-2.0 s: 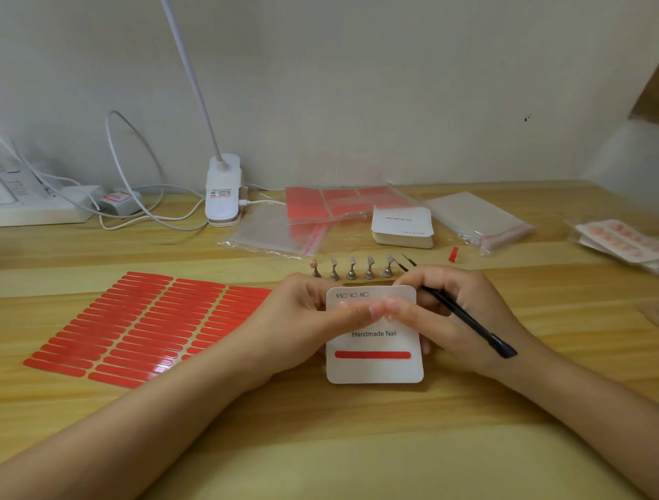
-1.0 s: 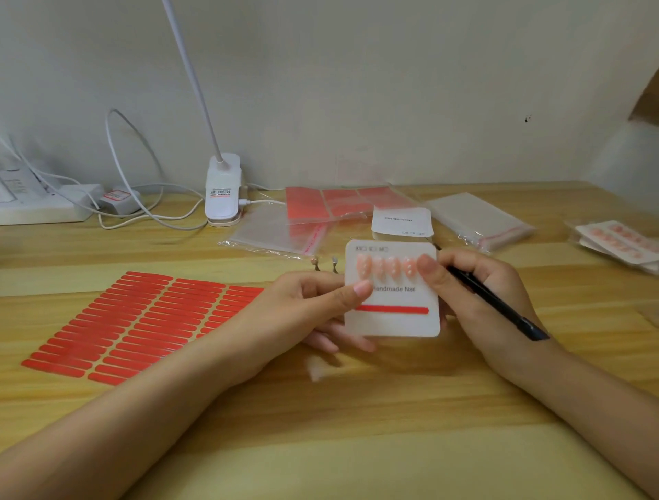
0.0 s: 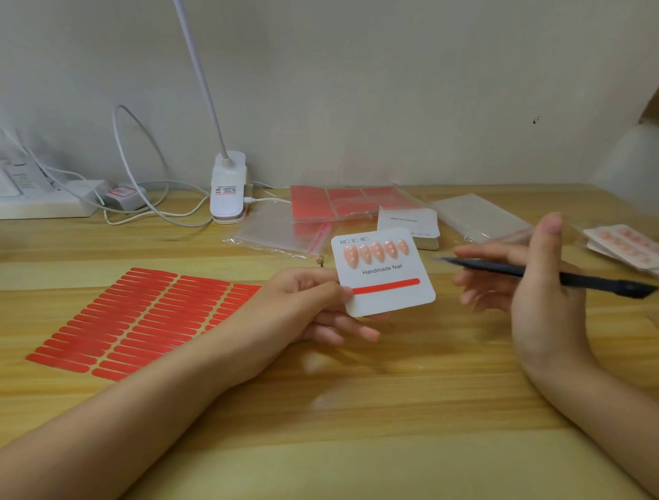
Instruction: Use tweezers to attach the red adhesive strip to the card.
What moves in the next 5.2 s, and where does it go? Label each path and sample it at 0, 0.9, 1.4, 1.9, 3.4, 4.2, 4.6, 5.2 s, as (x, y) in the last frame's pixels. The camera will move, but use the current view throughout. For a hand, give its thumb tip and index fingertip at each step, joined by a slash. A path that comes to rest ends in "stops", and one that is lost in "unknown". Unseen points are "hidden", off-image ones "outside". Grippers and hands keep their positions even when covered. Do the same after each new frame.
white Handmade Nail display card: (383, 271) (389, 277) (390, 280) (391, 280) (391, 281) (392, 281) (389, 279) (383, 270)
black tweezers: (546, 275) (473, 369) (472, 372) (474, 372) (475, 372) (479, 368) (487, 366) (520, 345)
red adhesive backing strip: (386, 287) (391, 293) (391, 295) (392, 297) (390, 297) (391, 296) (394, 293) (400, 278)
left hand: (354, 296)/(388, 301) (364, 309)/(394, 305) (364, 310)/(393, 307) (365, 310)/(397, 307) (368, 310)/(396, 309) (367, 309)/(397, 310) (364, 305)/(395, 305) (355, 297)/(392, 297)
right hand: (553, 213)/(452, 246) (393, 314)/(404, 320) (392, 318)/(403, 324) (395, 315)/(407, 327) (391, 318)/(406, 325) (395, 312)/(409, 323) (403, 311)/(418, 320) (433, 287)/(456, 300)

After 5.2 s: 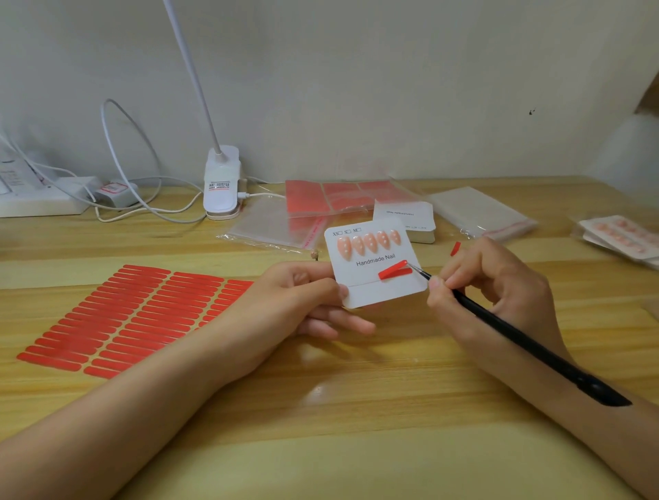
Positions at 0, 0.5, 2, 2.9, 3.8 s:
white Handmade Nail display card: (376, 262) (370, 258) (383, 273) (371, 322) (371, 322)
black tweezers: (515, 336) (525, 321) (542, 274) (454, 314) (436, 314)
red adhesive backing strip: (394, 270) (403, 261) (434, 266) hidden hidden
left hand: (350, 291)/(386, 290) (347, 287)/(380, 287) (352, 297)/(387, 292) (356, 306)/(373, 285) (417, 390)/(433, 367)
right hand: (428, 279)/(451, 291) (441, 269)/(458, 276) (478, 237)/(488, 245) (423, 289)/(419, 279) (433, 284)/(408, 273)

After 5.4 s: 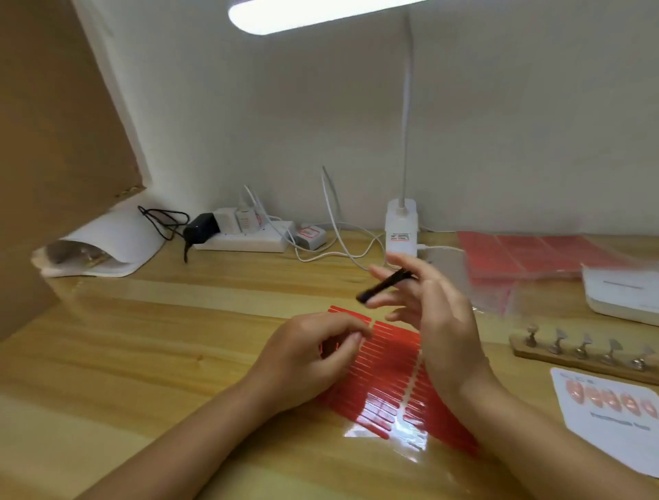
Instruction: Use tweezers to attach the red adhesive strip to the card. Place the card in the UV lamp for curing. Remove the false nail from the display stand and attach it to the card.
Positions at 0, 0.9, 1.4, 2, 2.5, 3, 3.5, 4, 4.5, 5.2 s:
black tweezers: (389, 282) hidden hidden hidden hidden outside outside outside outside outside
wooden nail stand with pink nails: (91, 257) (91, 257) hidden hidden hidden (434, 318) (539, 377) (526, 380) (509, 375) (526, 387)
small pink false nail: hidden hidden hidden hidden hidden (465, 277) (566, 351) (551, 349) (544, 348) (558, 356)
left hand: (363, 333)/(373, 330) (89, 271)/(77, 258) unknown

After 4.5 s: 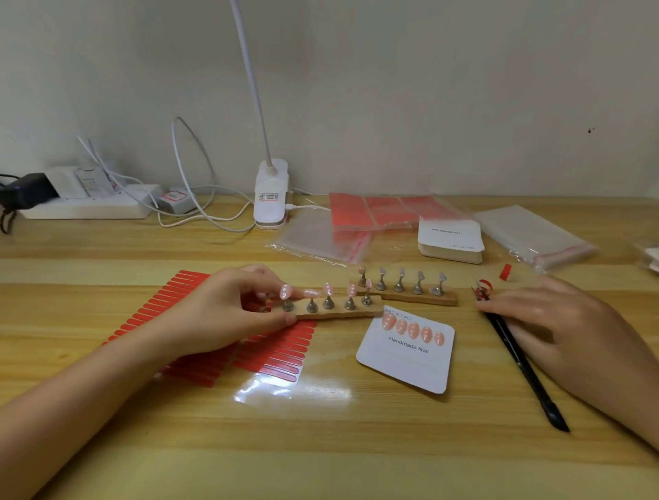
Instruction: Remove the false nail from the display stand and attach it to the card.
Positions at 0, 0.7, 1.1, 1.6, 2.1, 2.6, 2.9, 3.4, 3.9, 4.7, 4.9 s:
white Handmade Nail display card: (408, 346) (408, 346) (415, 340) (443, 344) (442, 345) (442, 345) (442, 345) (442, 345) (455, 343) (439, 344) (439, 346)
black tweezers: (520, 358) (542, 362) stops
wooden nail stand with pink nails: (327, 308) (324, 312) (341, 307) (342, 309) (355, 308) (353, 308) (355, 307) (360, 307) (348, 314) stops
small pink false nail: (368, 283) (364, 285) (365, 284) (368, 286) (368, 287) (367, 290) (368, 283) (445, 258) (486, 315) (476, 343) (480, 336)
left hand: (298, 317)/(310, 297) (311, 314)/(319, 269) (372, 307)/(355, 290) (371, 307)/(357, 296) (381, 295)/(371, 290) (378, 294)/(368, 291) (376, 293)/(369, 290) (389, 301)/(372, 271) (458, 378)/(457, 363) (461, 387)/(473, 373) (461, 355)/(453, 329)
right hand: (506, 337)/(478, 312) (460, 343)/(440, 319) (437, 382)/(409, 327) (458, 365)/(433, 319) (370, 290)/(362, 279) (365, 291)/(361, 291) (367, 278)/(359, 286) (448, 264)/(438, 271) (484, 324)/(478, 320) (478, 354)/(464, 346) (482, 348)/(475, 354)

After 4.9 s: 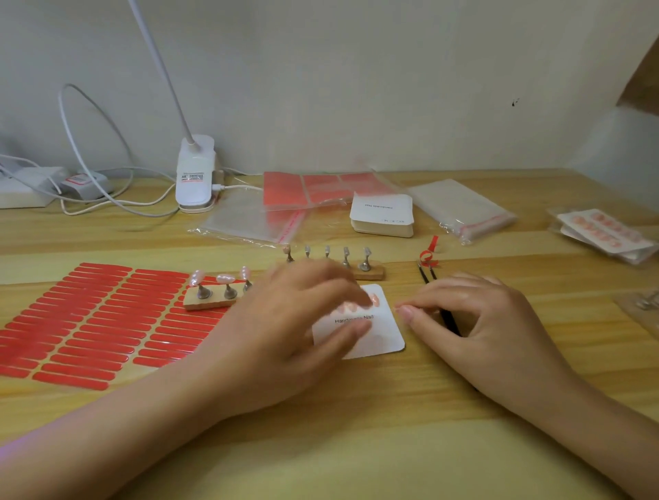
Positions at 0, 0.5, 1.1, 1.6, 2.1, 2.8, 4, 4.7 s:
white Handmade Nail display card: (357, 321) (365, 317) (369, 278) (355, 271) (352, 273) (354, 275) stops
small pink false nail: (397, 307) (399, 293) (408, 268) (400, 264) (385, 293) stops
left hand: (371, 328)/(371, 302) (382, 373)/(380, 257) (386, 320)/(353, 213) (388, 318)/(402, 283) (384, 318)/(398, 281) (389, 320)/(401, 283) (383, 321)/(406, 286) (382, 318)/(404, 284)
right hand: (398, 318)/(393, 326) (396, 297)/(386, 299) (426, 272)/(398, 267) (403, 272)/(392, 262) (388, 289)/(390, 284) (384, 292)/(383, 294) (371, 303)/(382, 314) (374, 305)/(389, 296)

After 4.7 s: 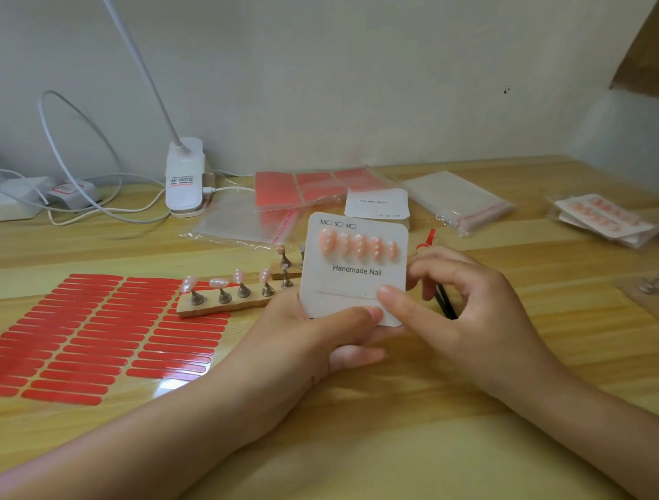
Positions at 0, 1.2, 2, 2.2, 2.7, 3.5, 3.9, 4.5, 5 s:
white Handmade Nail display card: (355, 270) (350, 269) (351, 273) (350, 270) (357, 270) (360, 270) (361, 271) (378, 278) (357, 325)
small pink false nail: (381, 294) (383, 288) (381, 296) (382, 295) hidden hidden hidden (412, 300) (389, 337)
left hand: (381, 316)/(402, 279) (381, 309)/(398, 276) (378, 319)/(405, 300) (378, 313)/(400, 292) (382, 316)/(402, 290) (391, 310)/(409, 288) (381, 317)/(410, 286) (325, 270)/(335, 265) (272, 293)/(278, 254)
right hand: (373, 303)/(388, 293) (387, 276)/(387, 279) (381, 291)/(385, 300) (388, 287)/(380, 298) (376, 298)/(392, 302) (383, 297)/(390, 303) (378, 300)/(385, 302) (420, 264)/(388, 275) (376, 305)/(391, 329)

